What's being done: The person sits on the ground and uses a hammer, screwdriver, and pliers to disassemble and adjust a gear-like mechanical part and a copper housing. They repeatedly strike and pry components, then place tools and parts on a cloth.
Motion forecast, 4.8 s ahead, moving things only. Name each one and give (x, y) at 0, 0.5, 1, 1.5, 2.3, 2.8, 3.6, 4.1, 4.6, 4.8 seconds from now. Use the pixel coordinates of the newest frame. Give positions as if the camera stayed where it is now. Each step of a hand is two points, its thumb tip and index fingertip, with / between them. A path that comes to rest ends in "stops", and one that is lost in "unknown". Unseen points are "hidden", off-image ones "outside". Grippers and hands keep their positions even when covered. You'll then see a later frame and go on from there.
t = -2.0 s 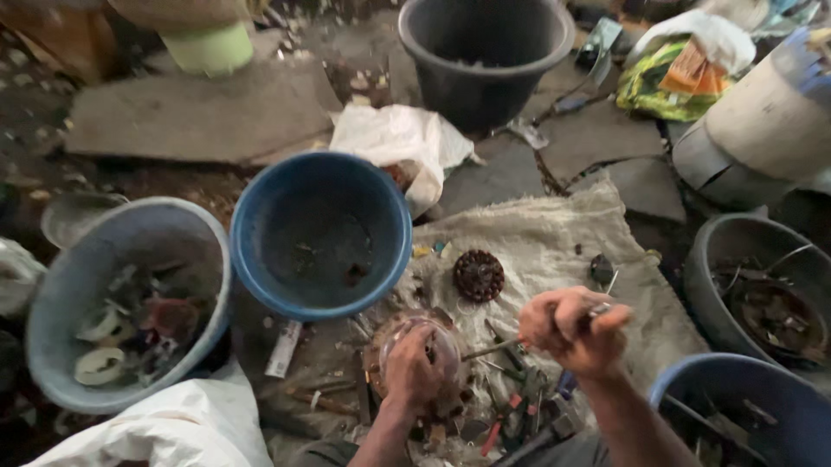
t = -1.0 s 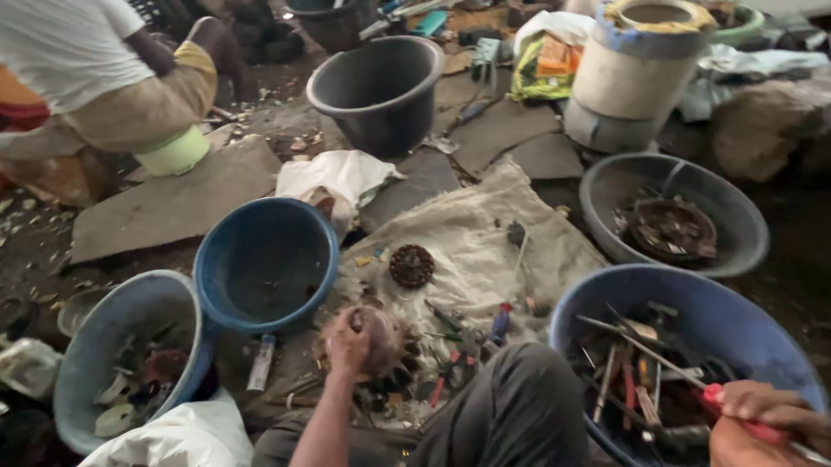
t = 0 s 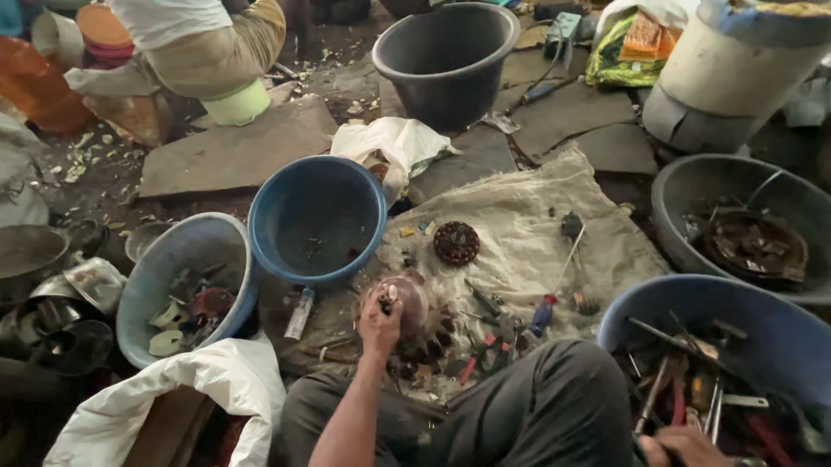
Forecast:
round copper housing: (396, 306) (397, 313) (405, 317) (403, 326) (402, 333) (407, 328) (405, 320) (430, 326) (549, 248) (541, 232)
coiled metal heating element: (578, 263) (578, 263) (578, 263) (578, 263) (570, 263) (574, 276) (487, 299) (560, 250) (572, 239) (547, 236)
blue-handled screwdriver: (551, 296) (551, 296) (551, 296) (551, 296) (551, 296) (526, 284) (507, 266) stops
left hand: (399, 302)/(388, 287) (394, 293)/(383, 283) (394, 286)/(388, 283) (402, 302)/(397, 295) (406, 300)/(401, 295) (408, 297)/(403, 292) (403, 287)/(402, 288) (449, 308)/(442, 301) (566, 225)/(562, 212) (524, 225)/(529, 236)
right hand: (642, 435)/(655, 435) (437, 314)/(446, 308) (435, 335)/(443, 313) (422, 327)/(439, 305) (551, 255)/(554, 249) (555, 272)/(559, 262) (486, 293)/(483, 299) (541, 262)/(542, 264) (540, 267)/(549, 259) (524, 265)/(532, 258)

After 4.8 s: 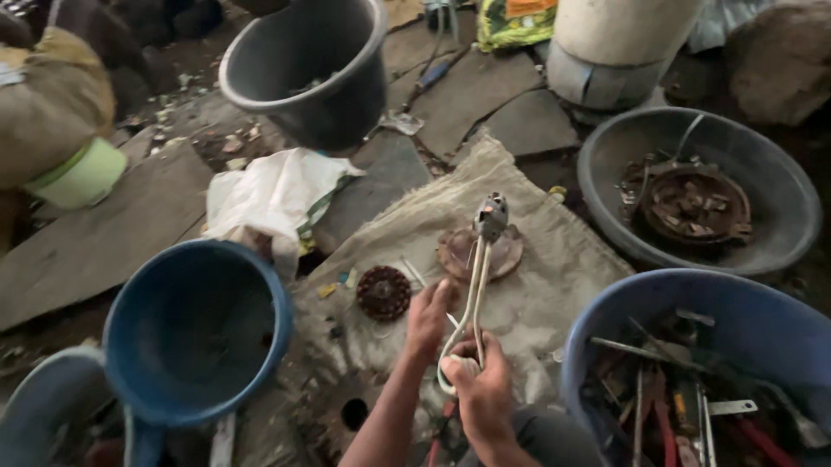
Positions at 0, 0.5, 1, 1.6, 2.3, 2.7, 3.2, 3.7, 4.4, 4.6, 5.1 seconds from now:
coiled metal heating element: (475, 296) (318, 408) (311, 435) (301, 443) (318, 434) (299, 460) (300, 456) (308, 461) outside (311, 459) (317, 449)
blue-handled screwdriver: (439, 301) (439, 301) (444, 340) stops
short steel chisel: hidden hidden hidden hidden hidden hidden hidden (275, 451) outside outside outside
left hand: (448, 280)/(458, 286) (324, 430)/(338, 419) (318, 440)/(321, 437) (314, 448)/(308, 431) (325, 457)/(333, 428) (248, 439)/(243, 427) (300, 424)/(289, 437) (300, 434)/(296, 432) (243, 450)/(242, 443) (285, 454)/(277, 444) (274, 444)/(265, 440)
right hand: (450, 361)/(460, 341) outside/(356, 460) (417, 383)/(432, 361) (411, 403)/(426, 390) outside/(346, 436) (366, 462)/(352, 424) (356, 451)/(352, 420) (384, 423)/(378, 385) (396, 429)/(377, 384) (393, 411)/(381, 394) (394, 412)/(384, 371)

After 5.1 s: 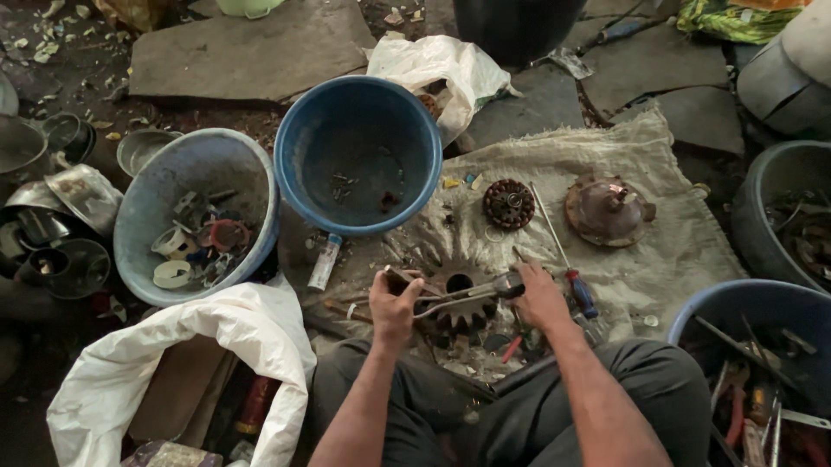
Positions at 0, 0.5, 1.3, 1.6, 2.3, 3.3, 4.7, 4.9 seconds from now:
coiled metal heating element: (454, 297) (459, 281) (444, 275) (448, 277) (439, 276) (441, 281) (422, 281) (420, 279)
short steel chisel: (406, 282) (407, 280) (467, 289) (466, 296) (475, 275) (444, 307) hidden hidden
left hand: (418, 280)/(409, 274) (409, 277)/(401, 270) (477, 291)/(474, 273) (473, 290)/(470, 280) (481, 270)/(477, 264) (461, 311)/(452, 302) (378, 288)/(363, 278) (378, 288)/(364, 278)
right hand: (508, 301)/(513, 264) (508, 307)/(519, 268) (499, 311)/(517, 273) (503, 312)/(512, 281) (507, 322)/(505, 292) (509, 300)/(502, 271) (510, 340)/(540, 342) (545, 317)/(559, 323)

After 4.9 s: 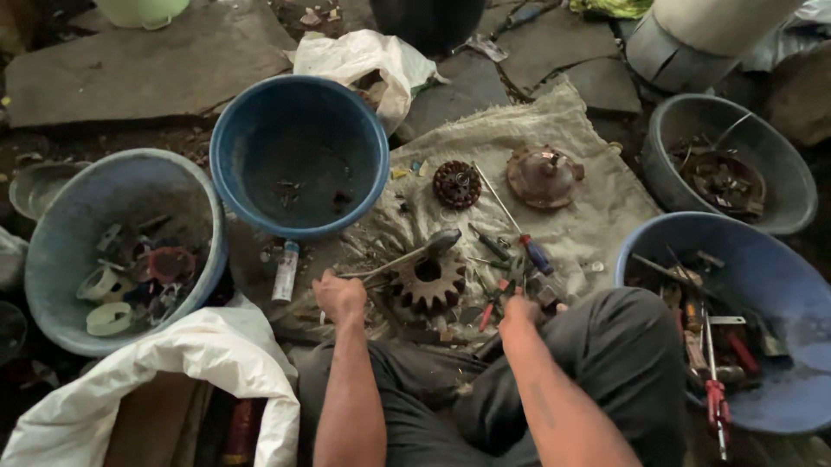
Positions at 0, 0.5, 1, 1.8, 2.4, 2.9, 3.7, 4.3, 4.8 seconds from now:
coiled metal heating element: (390, 266) (398, 269) (397, 279) (400, 279) (400, 277) (400, 274) (368, 258) (376, 249) (359, 269)
metal-handled hammer: (517, 324) (517, 286) (461, 242) (482, 233) (504, 238) (491, 234) (496, 280) (484, 282) (484, 282)
small brass-tipped terminal piece: hidden hidden hidden hidden hidden hidden hidden (423, 226) (451, 279)
left hand: (349, 280)/(332, 273) (365, 289)/(359, 291) (365, 300)/(365, 303) (371, 296)/(368, 300) (376, 295)/(368, 301) (372, 290)/(369, 301) (352, 280)/(337, 286) (371, 250)/(363, 244) (448, 285)/(445, 280)
right hand: (509, 285)/(522, 289) (519, 284)/(508, 285) (471, 280)/(481, 277) (476, 266)/(482, 261) (485, 260)/(486, 259) (476, 263)/(484, 255) (485, 285)/(493, 293) (430, 241)/(430, 233) (486, 273)/(497, 251)

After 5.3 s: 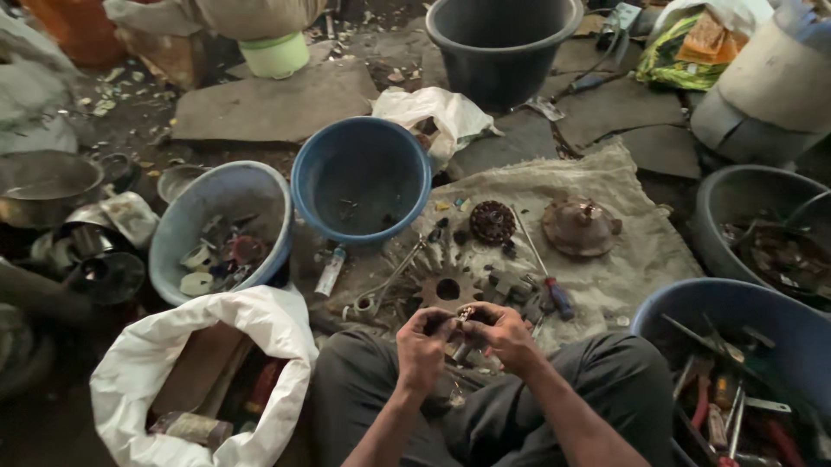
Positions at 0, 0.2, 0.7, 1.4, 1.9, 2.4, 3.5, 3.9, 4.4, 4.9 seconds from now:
metal-handled hammer: (495, 301) (495, 301) (495, 301) (495, 301) (495, 301) (495, 301) (494, 307) (498, 301) (468, 246) (454, 270)
small brass-tipped terminal piece: (462, 315) (456, 321) (451, 328) (448, 305) (449, 307) (446, 309) (425, 306) (427, 305) (430, 300) (432, 299)
left hand: (451, 322)/(450, 317) (445, 330)/(443, 315) (438, 326)/(434, 320) (440, 310)/(439, 302) (438, 307)/(439, 303) (441, 308)/(443, 309) (420, 306)/(418, 298) (422, 302)/(418, 293) (424, 302)/(420, 294) (425, 294)/(423, 297)
right hand: (465, 324)/(458, 312) (467, 330)/(456, 322) (463, 324)/(455, 314) (459, 306)/(455, 303) (458, 307)/(454, 309) (451, 311)/(453, 309) (474, 323)/(508, 310) (488, 302)/(486, 313) (474, 293)/(486, 267) (469, 312)/(475, 281)

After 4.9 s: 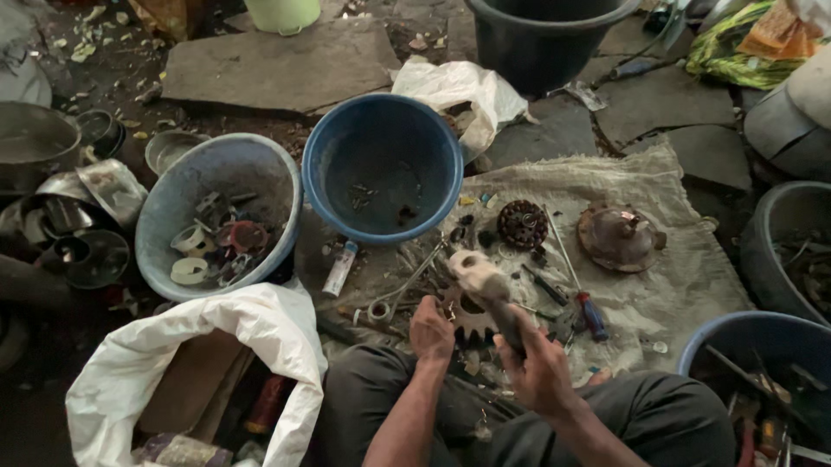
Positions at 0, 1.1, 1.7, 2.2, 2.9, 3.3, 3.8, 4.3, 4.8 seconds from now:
metal-handled hammer: (491, 296) (488, 288) (502, 300) (534, 303) (478, 303) (534, 275) (477, 281) (489, 308) (485, 352)
small brass-tipped terminal piece: (449, 310) (452, 308) (449, 305) (452, 304) (450, 307) (451, 305) (450, 305) (440, 299) (478, 330)
left hand: (443, 304)/(439, 307) (440, 306)/(436, 297) (440, 305)/(436, 309) (440, 301)/(439, 309) (440, 307)/(438, 312) (440, 308)/(438, 310) (443, 305)/(437, 303) (435, 307)/(431, 300) (471, 336)/(472, 330)
right hand: (503, 345)/(511, 308) (492, 339)/(508, 304) (490, 333)/(501, 313) (507, 333)/(523, 321) (480, 335)/(487, 317) (507, 325)/(519, 299) (496, 330)/(510, 298) (487, 338)/(510, 319) (483, 333)/(476, 326)

